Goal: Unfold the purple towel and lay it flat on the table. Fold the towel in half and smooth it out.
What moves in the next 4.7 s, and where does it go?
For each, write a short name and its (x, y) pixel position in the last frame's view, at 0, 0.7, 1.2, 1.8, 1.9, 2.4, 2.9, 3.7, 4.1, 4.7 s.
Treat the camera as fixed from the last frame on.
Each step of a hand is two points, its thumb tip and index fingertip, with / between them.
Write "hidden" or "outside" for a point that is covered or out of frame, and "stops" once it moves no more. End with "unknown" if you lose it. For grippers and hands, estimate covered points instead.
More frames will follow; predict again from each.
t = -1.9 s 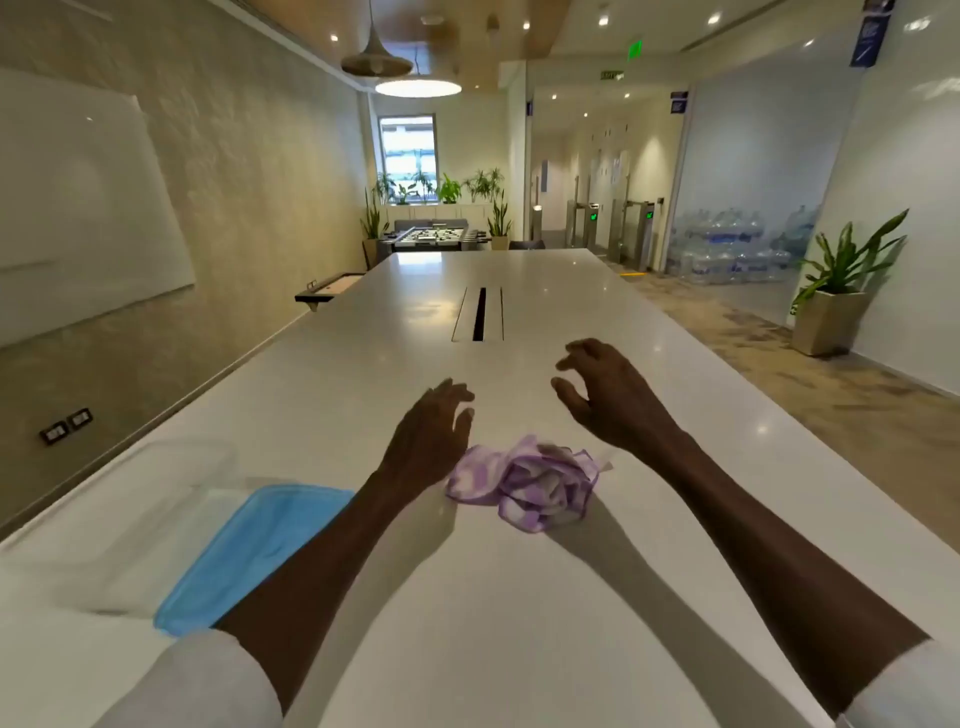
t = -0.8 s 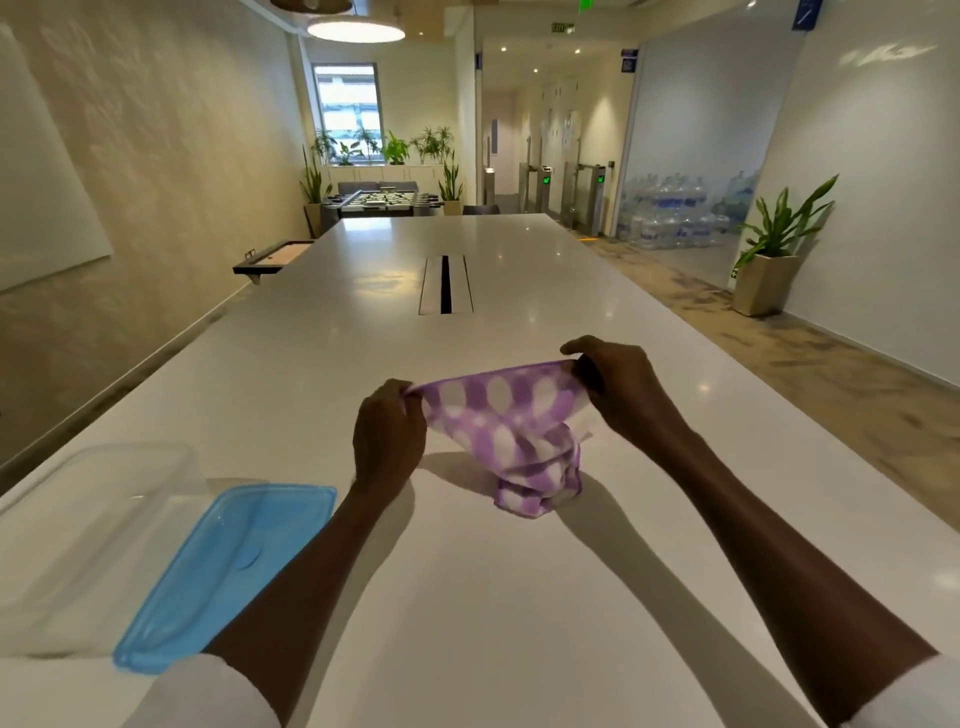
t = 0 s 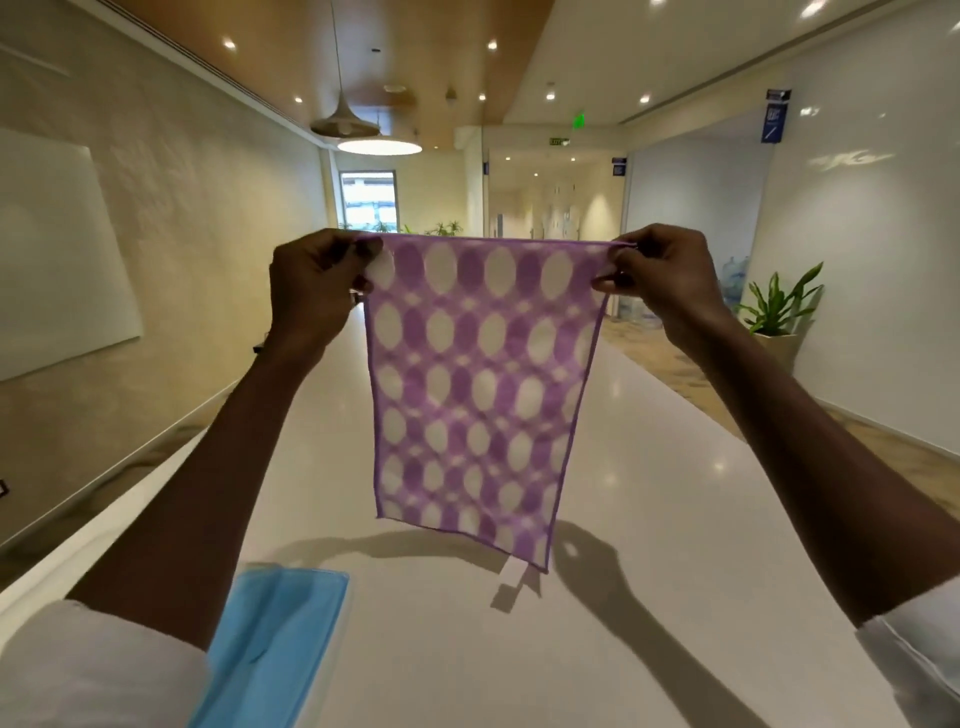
purple and white patterned towel: (477, 393) (483, 430) (473, 498) (471, 525) (471, 525) (471, 525) (471, 525) (478, 548) (503, 540) (522, 597)
left hand: (370, 245)/(373, 238) (387, 296)/(388, 297) (413, 398)/(407, 401) (414, 432)/(385, 426) (418, 448)/(395, 441) (473, 546)/(473, 524) (503, 615)/(508, 596) (543, 658)/(543, 633) (462, 571)/(480, 562) (447, 516)/(458, 520)
right hand: (617, 254)/(612, 249) (566, 285)/(564, 287) (537, 390)/(538, 390) (500, 450)/(511, 413) (504, 458)/(507, 431) (523, 536)/(515, 522) (573, 549)/(577, 558) (594, 625)/(592, 630) (635, 538)/(630, 548) (621, 500)/(609, 505)

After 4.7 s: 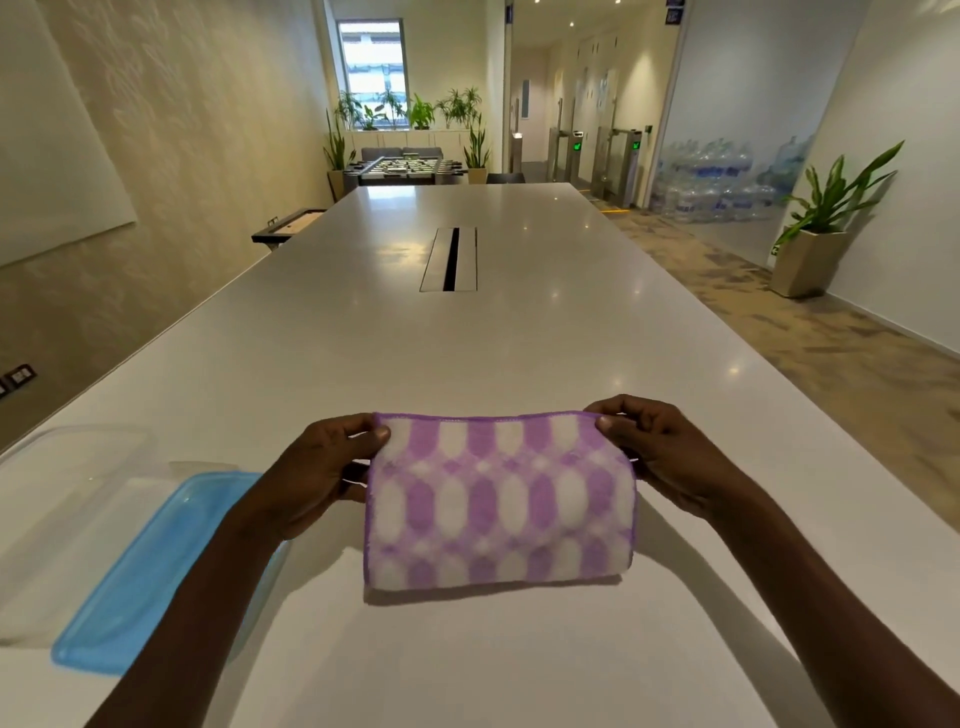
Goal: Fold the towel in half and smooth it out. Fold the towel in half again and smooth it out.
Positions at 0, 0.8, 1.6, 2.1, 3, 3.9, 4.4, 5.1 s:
purple and white patterned towel: (499, 500) (492, 519) (489, 509) (481, 498) (483, 487) (458, 486) (453, 473) (457, 490)
left hand: (389, 434)/(405, 437) (389, 431)/(398, 429) (387, 423)/(386, 429) (466, 457)/(453, 424) (463, 483)/(443, 447) (520, 438)/(541, 466) (408, 412)/(406, 422) (404, 419)/(388, 403)
right hand: (596, 421)/(583, 426) (547, 408)/(547, 419) (539, 410)/(552, 417) (474, 463)/(486, 426) (494, 495)/(516, 451) (530, 459)/(532, 457) (403, 528)/(397, 523) (382, 545)/(388, 541)

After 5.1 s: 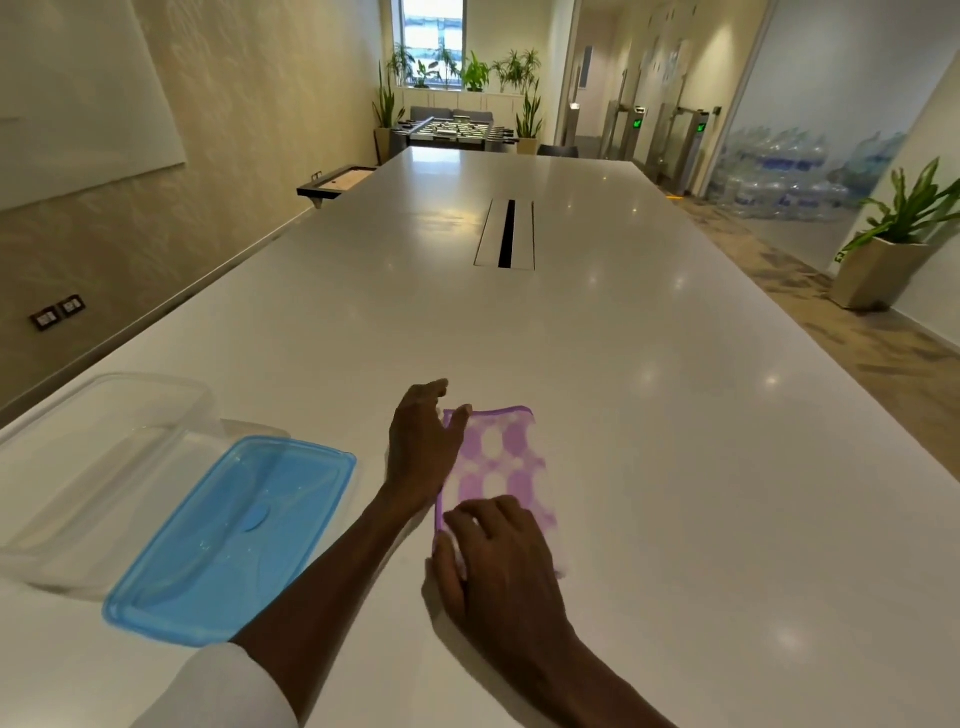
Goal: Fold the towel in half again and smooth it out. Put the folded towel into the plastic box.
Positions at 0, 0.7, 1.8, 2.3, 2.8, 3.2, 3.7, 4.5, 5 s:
purple and white patterned towel: (497, 477) (488, 498) (510, 545) (548, 504) (527, 506) (528, 507) (516, 510) (526, 519) (546, 532)
left hand: (466, 405)/(448, 385) (524, 457)/(540, 435) (525, 535)/(541, 512) (506, 452)/(532, 459) (489, 441)/(481, 480) (496, 444)/(477, 470) (498, 436)/(486, 422) (521, 475)/(503, 436) (515, 505)/(458, 501)
right hand: (445, 545)/(449, 540) (447, 533)/(503, 464) (550, 590)/(522, 566) (588, 469)/(582, 483) (574, 462)/(586, 489) (575, 468)/(583, 491) (512, 498)/(518, 456) (519, 506)/(526, 472) (553, 501)/(588, 526)

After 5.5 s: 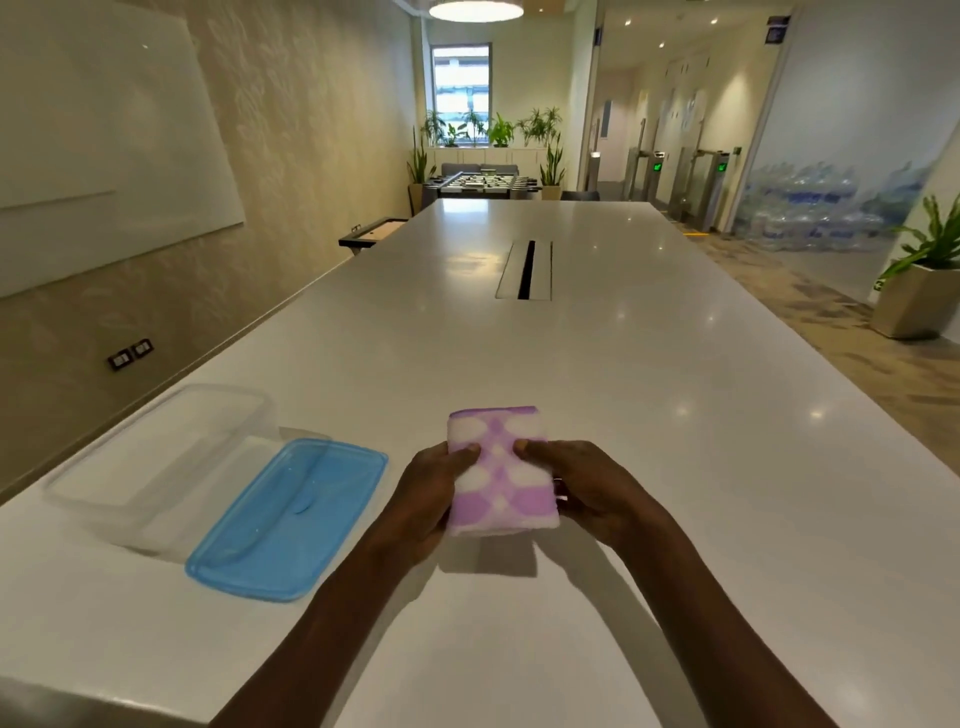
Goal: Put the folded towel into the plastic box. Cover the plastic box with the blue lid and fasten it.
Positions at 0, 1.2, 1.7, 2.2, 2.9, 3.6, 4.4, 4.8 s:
purple and white patterned towel: (499, 470) (145, 456) (151, 478) (146, 484) (148, 472) stops
blue plastic lid: (293, 513) (293, 513) (293, 513) (293, 513) (296, 515) (339, 486) (301, 375) (310, 396)
left hand: (475, 458)/(487, 452) (130, 408)/(139, 403) (139, 407)/(148, 402) (135, 410)/(145, 403) (225, 377)/(241, 367) (314, 441)/(302, 441) (240, 349)/(274, 375) (277, 389)/(283, 391)
right hand: (515, 450)/(510, 459) (186, 421)/(211, 401) (145, 459)/(160, 448) (175, 504)/(182, 479) (345, 464)/(374, 445) (407, 473)/(406, 495) (383, 384)/(369, 368) (397, 412)/(369, 389)

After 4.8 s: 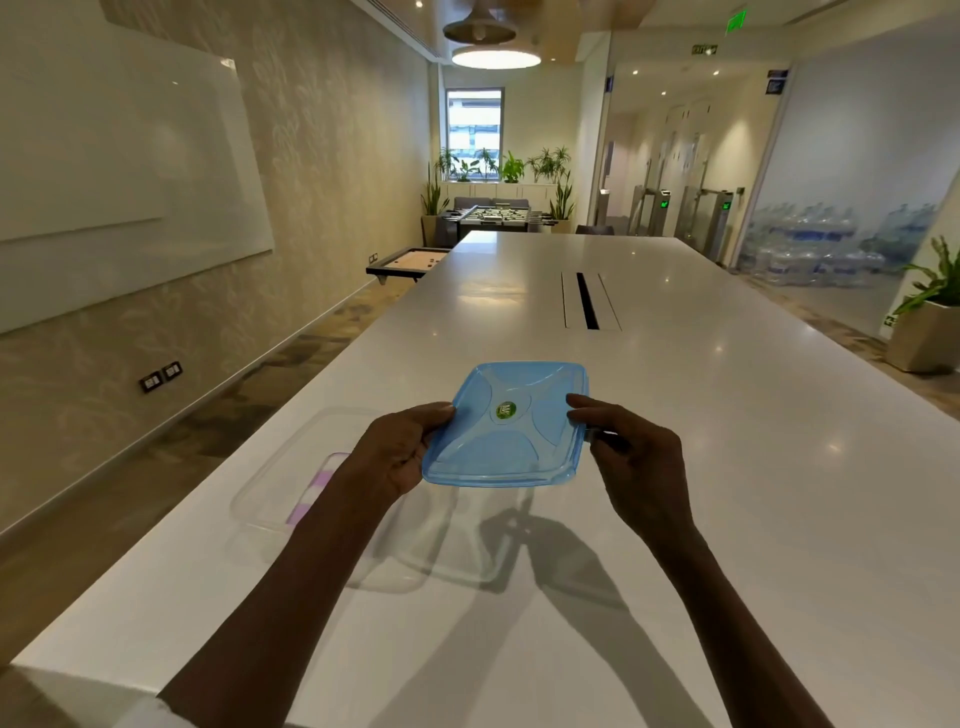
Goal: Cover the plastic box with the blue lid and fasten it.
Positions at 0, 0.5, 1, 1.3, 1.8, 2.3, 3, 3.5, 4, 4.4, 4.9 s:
blue plastic lid: (509, 422) (464, 430) (354, 448) (328, 462) (327, 459) (332, 463) stops
left hand: (453, 414)/(461, 416) (413, 406)/(417, 398) (312, 412)/(304, 412) (285, 429)/(279, 432) (283, 427)/(286, 443) (284, 432)/(286, 448) (281, 436)/(274, 469) (272, 436)/(270, 480) (272, 436)/(273, 447) (305, 408)/(311, 421) (323, 397)/(311, 417)
right hand: (596, 439)/(575, 415) (531, 433)/(538, 423) (398, 461)/(420, 459) (367, 471)/(399, 440) (369, 471)/(399, 458) (371, 466)/(398, 442) (372, 472)/(399, 466) (392, 430)/(414, 432) (398, 413)/(407, 427) stops

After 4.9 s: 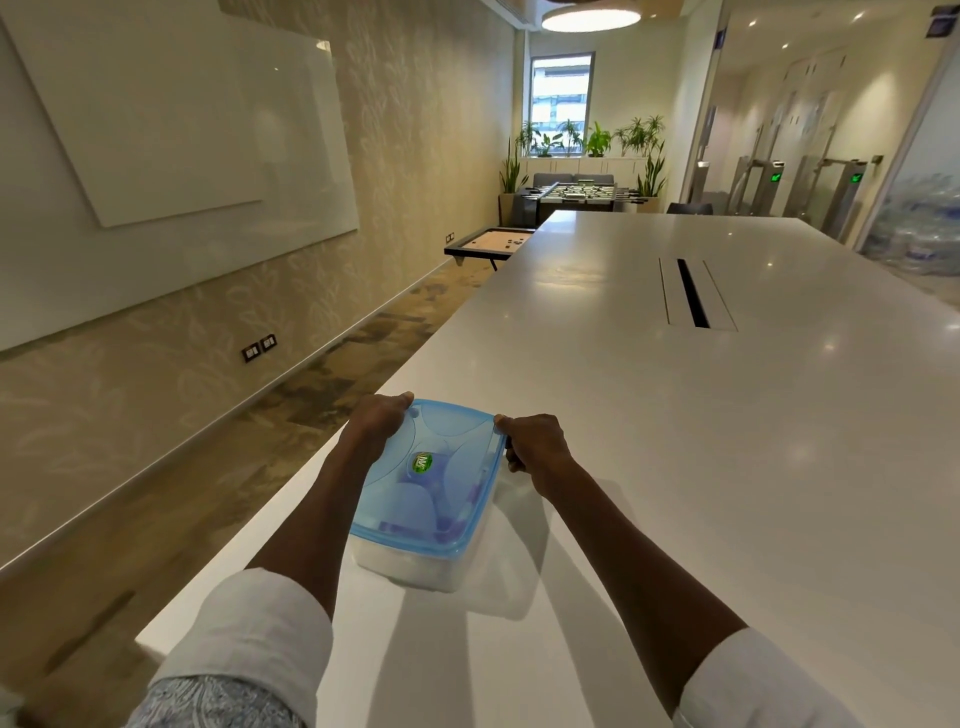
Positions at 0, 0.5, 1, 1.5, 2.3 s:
left hand: (415, 396)/(402, 415) (414, 404)/(402, 421) (414, 400)/(396, 420) (400, 408)/(385, 427) (389, 431)/(372, 433)
right hand: (496, 420)/(504, 439) (495, 420)/(506, 439) (493, 420)/(500, 436) (463, 480)/(501, 477) (457, 492)/(493, 491)

